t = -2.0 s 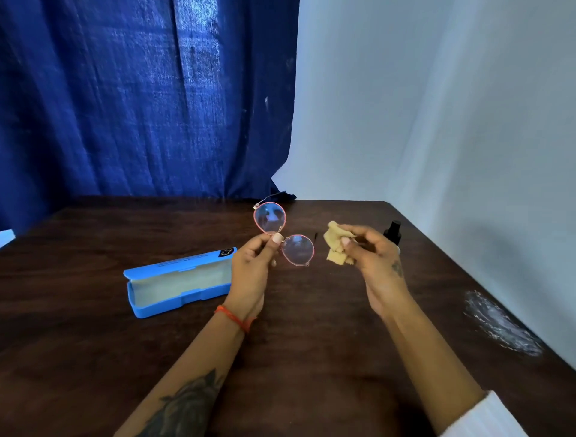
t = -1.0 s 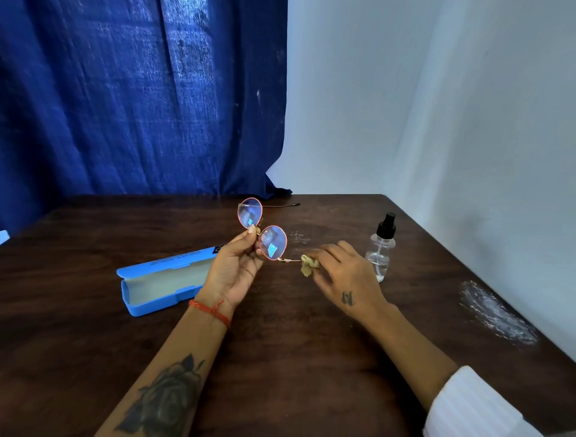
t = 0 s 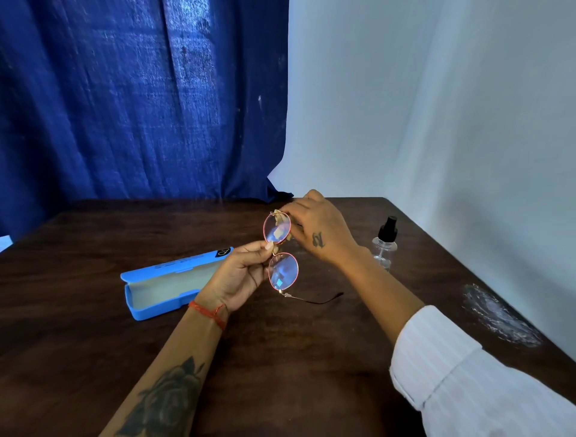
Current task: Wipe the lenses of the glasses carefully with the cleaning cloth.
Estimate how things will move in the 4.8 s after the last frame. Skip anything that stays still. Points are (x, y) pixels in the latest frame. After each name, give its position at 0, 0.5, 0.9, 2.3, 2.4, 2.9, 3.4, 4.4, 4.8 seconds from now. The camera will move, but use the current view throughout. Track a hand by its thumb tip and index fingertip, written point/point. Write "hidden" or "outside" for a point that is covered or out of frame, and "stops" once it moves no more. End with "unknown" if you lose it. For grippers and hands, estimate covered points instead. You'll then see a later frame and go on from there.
round metal-framed glasses: (279, 250) (275, 246) (283, 243) (301, 248) (302, 250) (311, 264) (311, 271) (315, 274) (314, 281)
yellow cleaning cloth: (282, 225) (322, 235) (332, 283) (316, 329) stops
left hand: (273, 248)/(279, 251) (270, 245)/(280, 249) (275, 242)/(284, 244) (261, 232)/(278, 233) (264, 235)/(276, 230) (274, 260)/(288, 249) (272, 261)/(284, 256) (291, 287)/(293, 278) (290, 296)/(293, 281)
right hand: (286, 222)/(283, 212) (328, 231)/(329, 225) (338, 276)/(324, 275) (335, 246)/(336, 236) (337, 246)/(335, 234) (344, 257)/(332, 249) (334, 272)/(327, 268) (339, 280)/(344, 285) (350, 308)/(347, 304)

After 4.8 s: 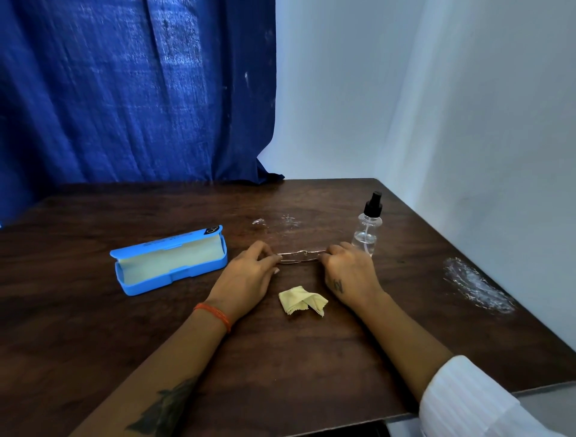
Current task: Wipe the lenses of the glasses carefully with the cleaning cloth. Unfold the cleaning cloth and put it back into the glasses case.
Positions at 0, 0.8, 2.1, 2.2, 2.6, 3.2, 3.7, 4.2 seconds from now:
yellow cleaning cloth: (302, 300) (302, 286) (250, 303) (239, 303) (180, 268) (152, 263) (146, 262) (152, 261)
left hand: (277, 271)/(281, 256) (292, 285)/(301, 267) (216, 304)/(221, 293) (200, 305)/(205, 290) (135, 277)/(129, 263) (119, 265)/(120, 261) (125, 263)/(124, 259) (160, 276)/(144, 285)
right hand: (336, 282)/(333, 277) (310, 275)/(304, 276) (292, 293)/(290, 288) (288, 298)/(285, 292) (242, 259)/(241, 250) (207, 249)/(216, 246) (183, 279)/(186, 258) (177, 279)/(189, 259)

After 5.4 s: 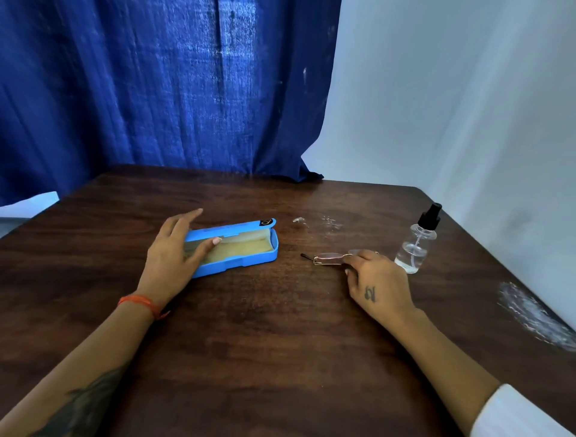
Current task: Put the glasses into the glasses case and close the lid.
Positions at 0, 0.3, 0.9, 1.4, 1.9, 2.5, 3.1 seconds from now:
round metal-framed glasses: (337, 259) (334, 262) (244, 247) (224, 245) (236, 257) hidden hidden
blue glasses case: (231, 248) (233, 248) (229, 251) (222, 251) (229, 255) (228, 261) (243, 260)
left hand: (215, 240)/(201, 211) (216, 238)/(204, 210) (206, 230)/(204, 223) (208, 231)/(205, 224) (215, 241)/(214, 231) (224, 275)/(225, 242) (226, 261)/(213, 222)
right hand: (351, 276)/(343, 267) (349, 267)/(351, 264) (277, 257)/(273, 257) (256, 267)/(248, 262) (266, 233)/(255, 221) (261, 249)/(260, 226) (266, 254)/(281, 227)

